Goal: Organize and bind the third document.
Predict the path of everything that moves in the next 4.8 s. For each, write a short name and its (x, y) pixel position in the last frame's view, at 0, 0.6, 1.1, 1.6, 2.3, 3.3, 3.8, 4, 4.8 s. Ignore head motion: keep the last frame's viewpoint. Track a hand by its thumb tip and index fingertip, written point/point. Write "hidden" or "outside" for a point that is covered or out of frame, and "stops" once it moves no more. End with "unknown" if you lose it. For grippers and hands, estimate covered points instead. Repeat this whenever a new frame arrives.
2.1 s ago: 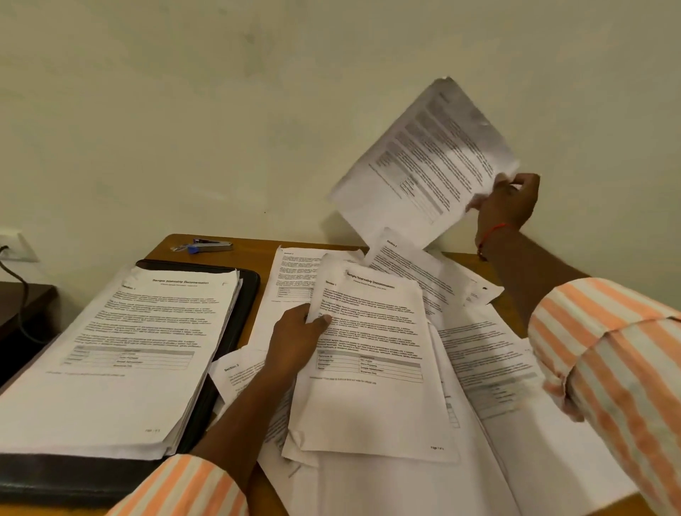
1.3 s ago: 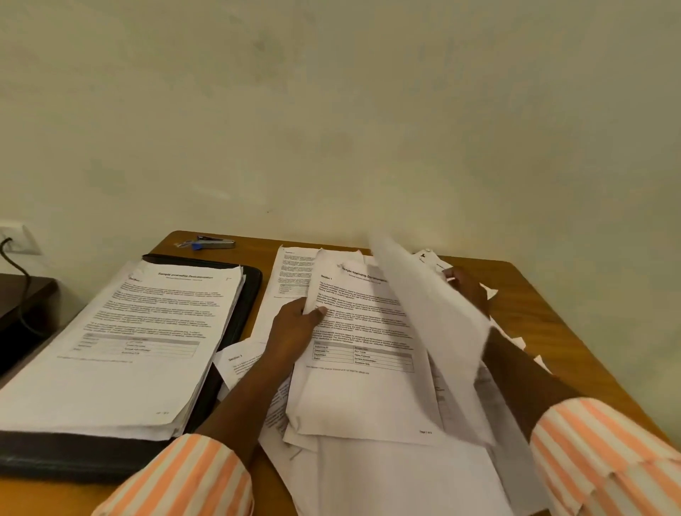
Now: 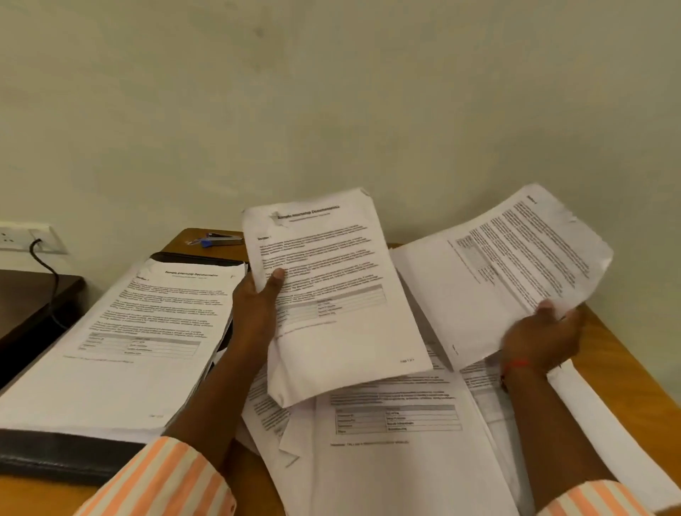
stack of printed pages: (330, 293) (366, 334) (356, 363) (348, 379) (347, 370) (345, 373) (350, 370) (358, 365) (359, 256)
printed sheet: (421, 282) (421, 282) (421, 282) (424, 293) (437, 312) (450, 339) (450, 341) (443, 349) (385, 384)
left hand: (282, 269)/(280, 264) (322, 289)/(319, 282) (317, 323)/(311, 310) (318, 331)/(310, 307) (311, 328)/(308, 307) (316, 334)/(320, 307) (319, 330)/(323, 302) (325, 324)/(323, 293) (297, 255)/(282, 229)
right hand: (548, 302)/(562, 296) (415, 302)/(410, 293) (416, 319)/(430, 325) (421, 320)/(430, 324) (475, 290)/(482, 285) (493, 288)/(489, 294) (482, 286)/(478, 291) (443, 289)/(438, 296) (415, 287)/(427, 269)

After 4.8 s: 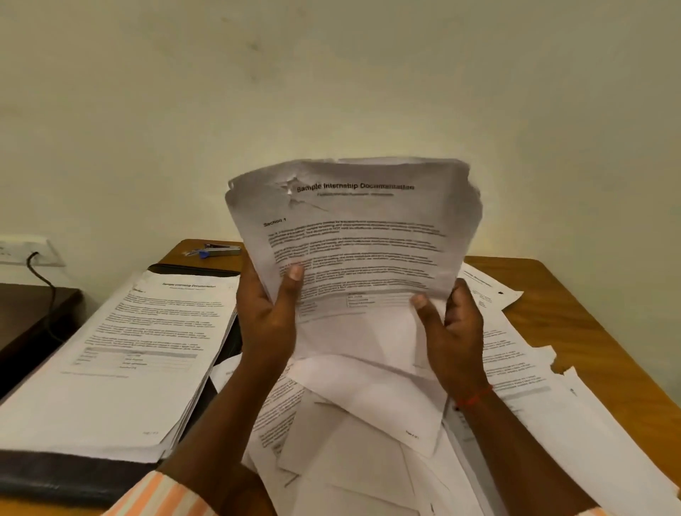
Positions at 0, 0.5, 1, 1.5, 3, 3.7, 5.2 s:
stack of printed pages: (356, 266) (352, 271) (337, 336) (335, 342) (371, 296) (366, 272) (307, 292)
printed sheet: (383, 399) (387, 403) (417, 349) (435, 320) hidden hidden hidden
left hand: (294, 266)/(278, 241) (319, 281)/(307, 263) (305, 330)/(305, 318) (304, 330)/(306, 317) (320, 291)/(314, 270) (326, 294)/(308, 270) (283, 318)/(282, 301)
right hand: (414, 296)/(425, 278) (384, 318)/(395, 295) (418, 335)/(443, 349) (472, 312)/(471, 310) (417, 302)/(424, 285) (399, 309)/(406, 288) (358, 372)/(376, 331)

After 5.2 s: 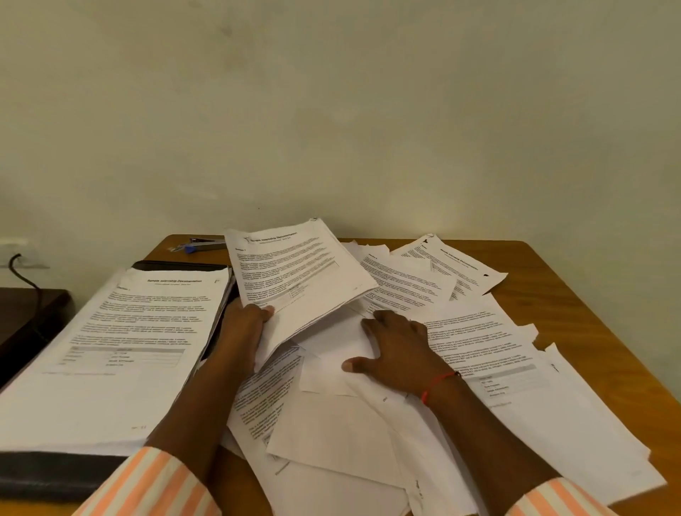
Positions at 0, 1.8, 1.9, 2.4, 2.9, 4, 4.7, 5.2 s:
stack of printed pages: (293, 282) (323, 261) (324, 296) (308, 268) (319, 305) (345, 314) (343, 268) (333, 265)
printed sheet: (378, 298) (348, 342) (348, 360) (342, 357) (400, 303) hidden hidden hidden
left hand: (270, 309)/(268, 293) (288, 308)/(286, 308) (280, 311)/(282, 301) (267, 297)/(264, 285) (275, 316)/(281, 301) (297, 298)/(300, 289) (290, 279)/(275, 257) (302, 289)/(288, 270)
right hand: (345, 358)/(363, 318) (342, 352)/(349, 320) (343, 369)/(343, 323) (352, 337)/(360, 327) (405, 315)/(432, 274) (386, 314)/(394, 291) (391, 295)/(407, 272) (365, 307)/(381, 282)

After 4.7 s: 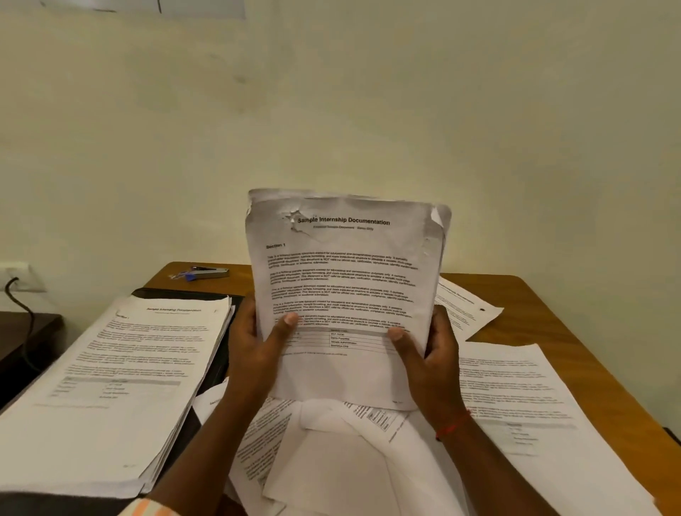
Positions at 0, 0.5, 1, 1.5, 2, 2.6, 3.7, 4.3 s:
stack of printed pages: (345, 303) (335, 299) (323, 295) (324, 346) (324, 348) (326, 343) (293, 337) (292, 335)
printed title page with punched corners: (464, 309) (464, 309) (464, 309) (464, 309) (440, 301) (443, 279) (489, 317) (489, 317)
printed sheet: (519, 426) (519, 426) (519, 426) (519, 426) (519, 426) (519, 426) (519, 426) (547, 429)
left hand: (293, 313)/(279, 291) (304, 322)/(291, 304) (296, 313)/(283, 296) (292, 349)/(285, 333) (293, 349)/(287, 333) (294, 345)/(287, 327) (263, 343)/(251, 322) (262, 342)/(251, 323)
right hand: (391, 331)/(407, 309) (366, 342)/(381, 316) (364, 343)/(378, 321) (408, 342)/(419, 334) (438, 317)/(478, 313) (459, 303)/(462, 297) (424, 350)/(443, 355) (477, 380)/(488, 372)

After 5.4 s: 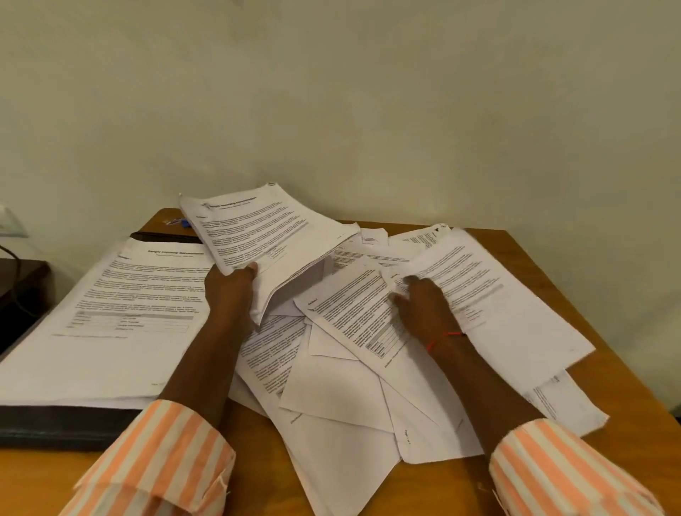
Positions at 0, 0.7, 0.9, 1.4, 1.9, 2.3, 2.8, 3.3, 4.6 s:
stack of printed pages: (266, 239) (268, 242) (269, 242) (275, 243) (303, 245) (346, 276) (356, 275) (365, 270) (390, 309)
printed sheet: (490, 306) (453, 316) (453, 316) (434, 313) (427, 272) (431, 253) (433, 258) hidden hidden
printed sheet: (378, 330) (353, 321) (353, 320) (417, 372) (417, 372) (417, 372) (417, 372) (417, 372) hidden
left hand: (254, 264)/(239, 255) (257, 266)/(238, 255) (259, 265)/(240, 256) (264, 266)/(247, 254) (283, 270)/(275, 252) (314, 284)/(311, 268) (322, 279)/(319, 262) (326, 271)/(319, 249) (329, 288)/(316, 266)
right hand: (392, 293)/(402, 284) (328, 335)/(364, 292) (328, 334)/(363, 295) (432, 300)/(477, 295) (468, 283)/(470, 280) (452, 277)/(452, 267) (433, 276)/(433, 266) (428, 259)/(418, 249) (428, 315)/(436, 287)

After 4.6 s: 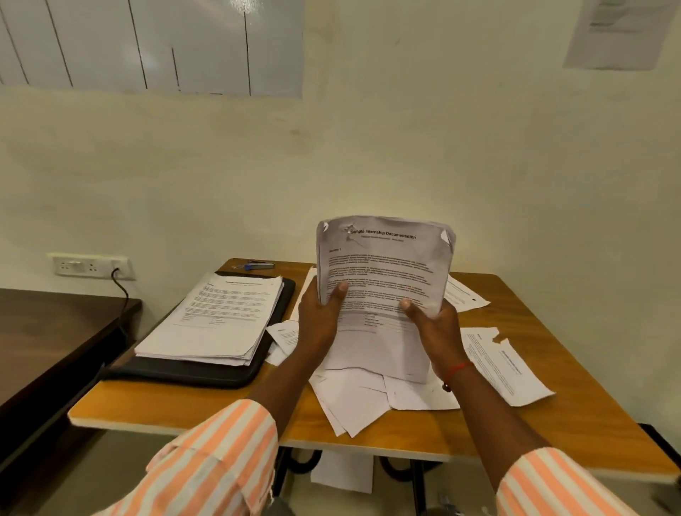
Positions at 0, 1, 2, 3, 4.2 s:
stack of printed pages: (381, 298) (367, 311) (373, 305) (377, 302) (376, 300)
left hand: (344, 280)/(337, 273) (326, 226)/(327, 236) (326, 229)/(330, 235) (321, 224)/(335, 236) (332, 351)/(329, 336)
right hand: (404, 301)/(412, 288) (390, 331)/(394, 314) (442, 227)/(431, 231) (442, 234)/(429, 242) (414, 367)/(418, 341)

